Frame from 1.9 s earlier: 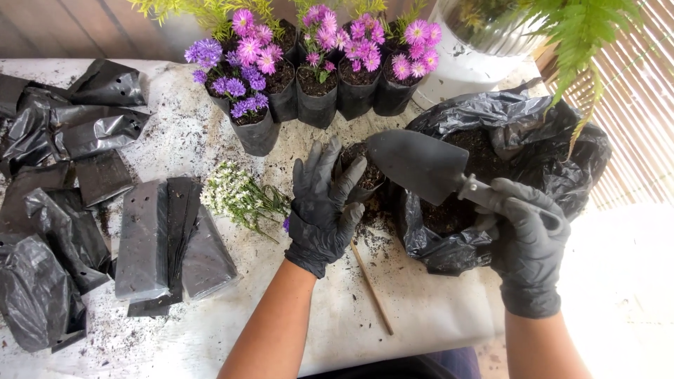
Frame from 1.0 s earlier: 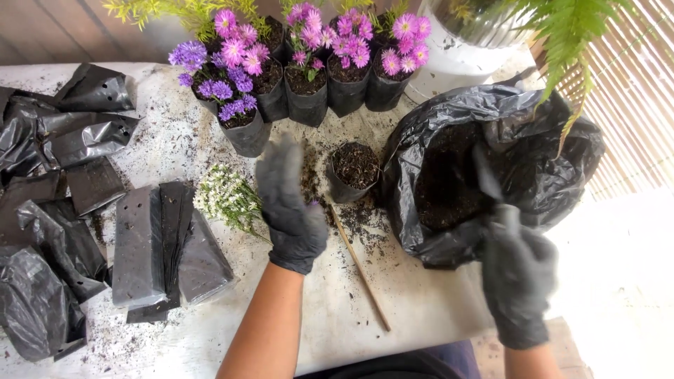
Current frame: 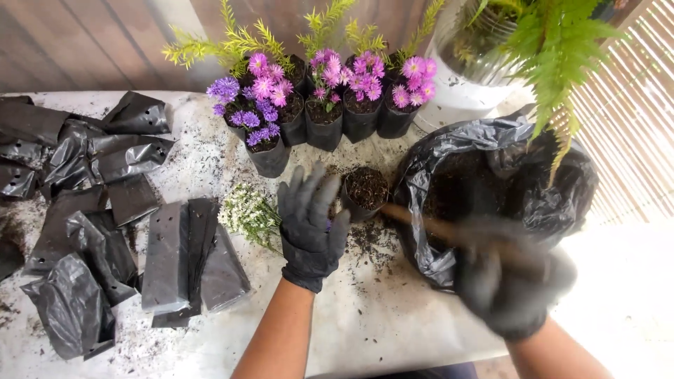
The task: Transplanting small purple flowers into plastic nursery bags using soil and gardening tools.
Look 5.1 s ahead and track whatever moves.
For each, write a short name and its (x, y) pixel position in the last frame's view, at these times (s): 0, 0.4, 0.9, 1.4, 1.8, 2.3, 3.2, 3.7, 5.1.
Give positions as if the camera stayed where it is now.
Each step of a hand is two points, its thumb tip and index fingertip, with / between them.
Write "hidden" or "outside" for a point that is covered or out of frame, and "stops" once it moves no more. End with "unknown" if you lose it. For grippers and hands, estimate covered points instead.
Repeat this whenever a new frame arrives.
thin wooden stick: (448, 230) (430, 166) (393, 169) (368, 150) (374, 175) (370, 145) (444, 180) (464, 255) (542, 213)
purple flower sprig: (327, 224) (327, 224) (327, 224) (327, 224) (327, 224) (327, 224) (314, 237) (313, 208) (365, 167)
left hand: (342, 212)/(333, 178) (354, 210)/(356, 191) (386, 221)/(353, 166) (386, 208)/(344, 156) (383, 203)/(342, 155) (387, 207)/(344, 154) (283, 214)/(301, 201) (290, 205)/(307, 198) (361, 183)/(355, 175)
right hand: (483, 264)/(494, 276) (435, 162)/(470, 121) (395, 176)/(399, 143) (380, 146)/(376, 111) (402, 184)/(398, 164) (390, 126)/(391, 101) (481, 159)/(501, 145) (489, 268)/(509, 249) (558, 256)/(524, 263)

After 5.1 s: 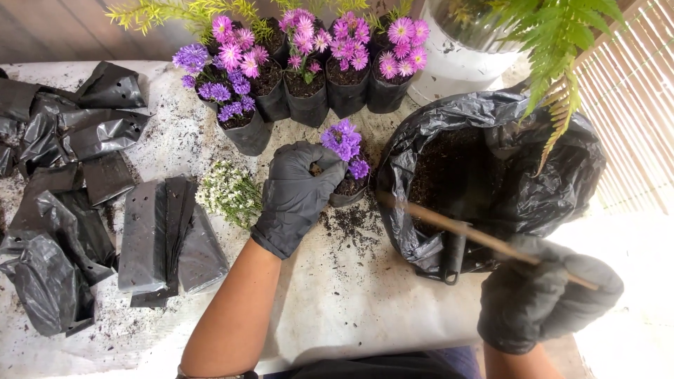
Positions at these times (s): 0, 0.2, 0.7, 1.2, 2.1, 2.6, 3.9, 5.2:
thin wooden stick: (487, 240) (469, 205) (445, 184) (462, 226) (454, 206) (454, 218) (468, 236) (440, 252)
soil-filled black nursery bag: (350, 186) (350, 186) (350, 186) (350, 186) (350, 186) (347, 185) (343, 179) (284, 141)
purple flower sprig: (345, 149) (348, 152) (349, 150) (348, 149) (344, 154) (348, 153) (339, 149) (268, 110)
left hand: (343, 166)/(337, 158) (345, 169)/(340, 158) (341, 166)/(341, 157) (340, 165)/(341, 157) (342, 176)/(333, 159) (337, 194)/(318, 141) (367, 188)/(338, 152) (298, 163)/(279, 164)
right hand: (546, 256)/(506, 263) (491, 271)/(526, 219) (489, 191)/(499, 184) (524, 261)/(544, 223) (505, 217)/(514, 205) (497, 231)/(507, 212) (516, 257)/(532, 241) (487, 272)/(484, 257)

